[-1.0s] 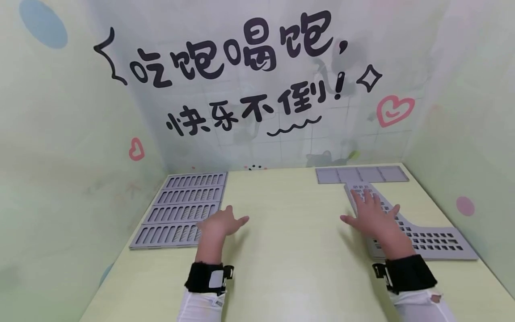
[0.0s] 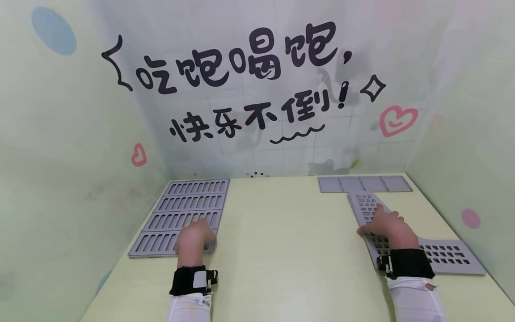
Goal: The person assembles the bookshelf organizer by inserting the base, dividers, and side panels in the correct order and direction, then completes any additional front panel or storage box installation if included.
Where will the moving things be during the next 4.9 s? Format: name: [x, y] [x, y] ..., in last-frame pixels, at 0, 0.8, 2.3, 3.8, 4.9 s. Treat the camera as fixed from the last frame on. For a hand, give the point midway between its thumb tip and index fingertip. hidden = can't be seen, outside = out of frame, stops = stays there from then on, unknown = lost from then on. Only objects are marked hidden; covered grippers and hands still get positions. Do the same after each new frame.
gray slotted base panel: [183, 216] [218, 221] [258, 228] [283, 231] [283, 231]
gray L-shaped lattice divider: [396, 239] [395, 238] [376, 195] [344, 170] [344, 170]
left hand: [202, 232] [240, 248] [278, 257] [310, 262] [296, 250]

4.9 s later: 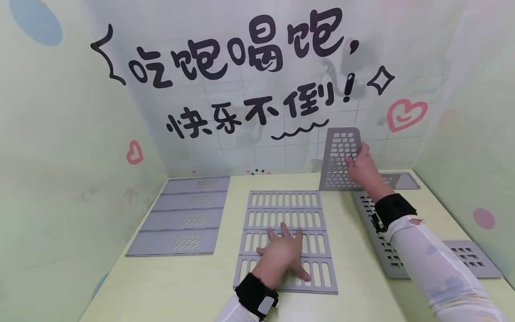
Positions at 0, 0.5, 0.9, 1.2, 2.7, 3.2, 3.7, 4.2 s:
gray L-shaped lattice divider: [350, 168] [348, 167] [346, 167] [342, 167] [272, 169] stops
right hand: [347, 149] [347, 145] [344, 145] [339, 150] [274, 166] [270, 165] [318, 173] unknown

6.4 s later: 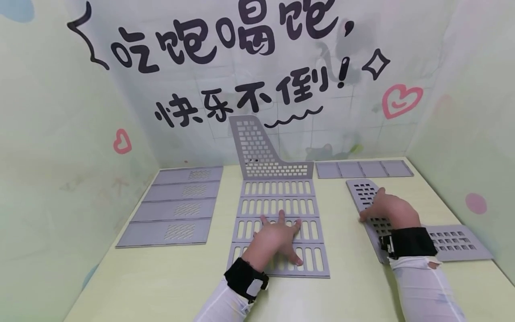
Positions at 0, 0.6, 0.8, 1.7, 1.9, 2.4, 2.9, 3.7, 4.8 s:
gray L-shaped lattice divider: [398, 226] [399, 221] [401, 215] [359, 163] [349, 163] [344, 169] [338, 169] [318, 172] [260, 172]
right hand: [366, 203] [373, 196] [378, 184] [346, 147] [332, 148] [326, 153] [330, 161] [323, 176] [266, 180]

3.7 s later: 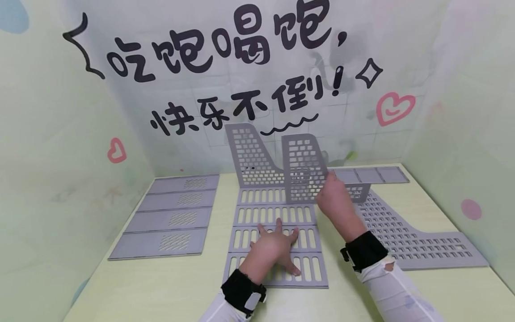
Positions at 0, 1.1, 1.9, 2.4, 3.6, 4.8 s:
gray slotted base panel: hidden [274, 229] [273, 227] [273, 224] [272, 218] [272, 218]
gray L-shaped lattice divider: [315, 178] [257, 179] [256, 173] stops
gray L-shaped lattice divider: [398, 235] [398, 235] [398, 235] [398, 235] [396, 233] [351, 179]
right hand: [320, 182] [263, 187] [283, 195] [342, 189] [363, 207] [335, 162]

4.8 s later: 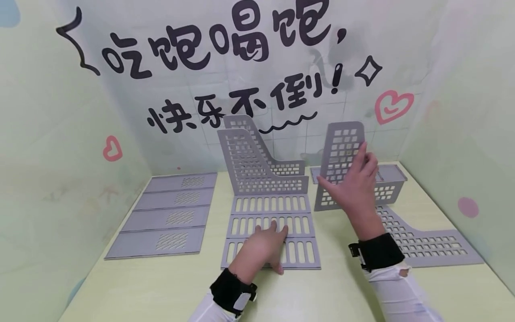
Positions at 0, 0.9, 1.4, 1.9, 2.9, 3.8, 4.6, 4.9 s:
gray L-shaped lattice divider: [350, 178] [339, 183] [342, 187] [338, 186] [325, 186] [274, 190] [251, 192] [249, 192]
right hand: [334, 160] [323, 168] [340, 179] [338, 184] [323, 187] [279, 190] [255, 187] [252, 185]

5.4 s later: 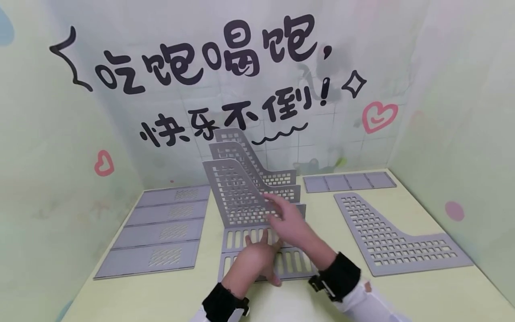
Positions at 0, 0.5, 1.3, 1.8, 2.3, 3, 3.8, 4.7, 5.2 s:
gray L-shaped lattice divider: [387, 241] [387, 241] [386, 238] [372, 216] [340, 197] [334, 205] [316, 210] [293, 212] hidden
left hand: [274, 260] [275, 261] [272, 255] [261, 244] [216, 243] [220, 243] [216, 238] stops
right hand: [258, 204] [341, 207] [354, 215] [350, 186] [325, 178] [317, 185] [318, 209] [302, 218] unknown

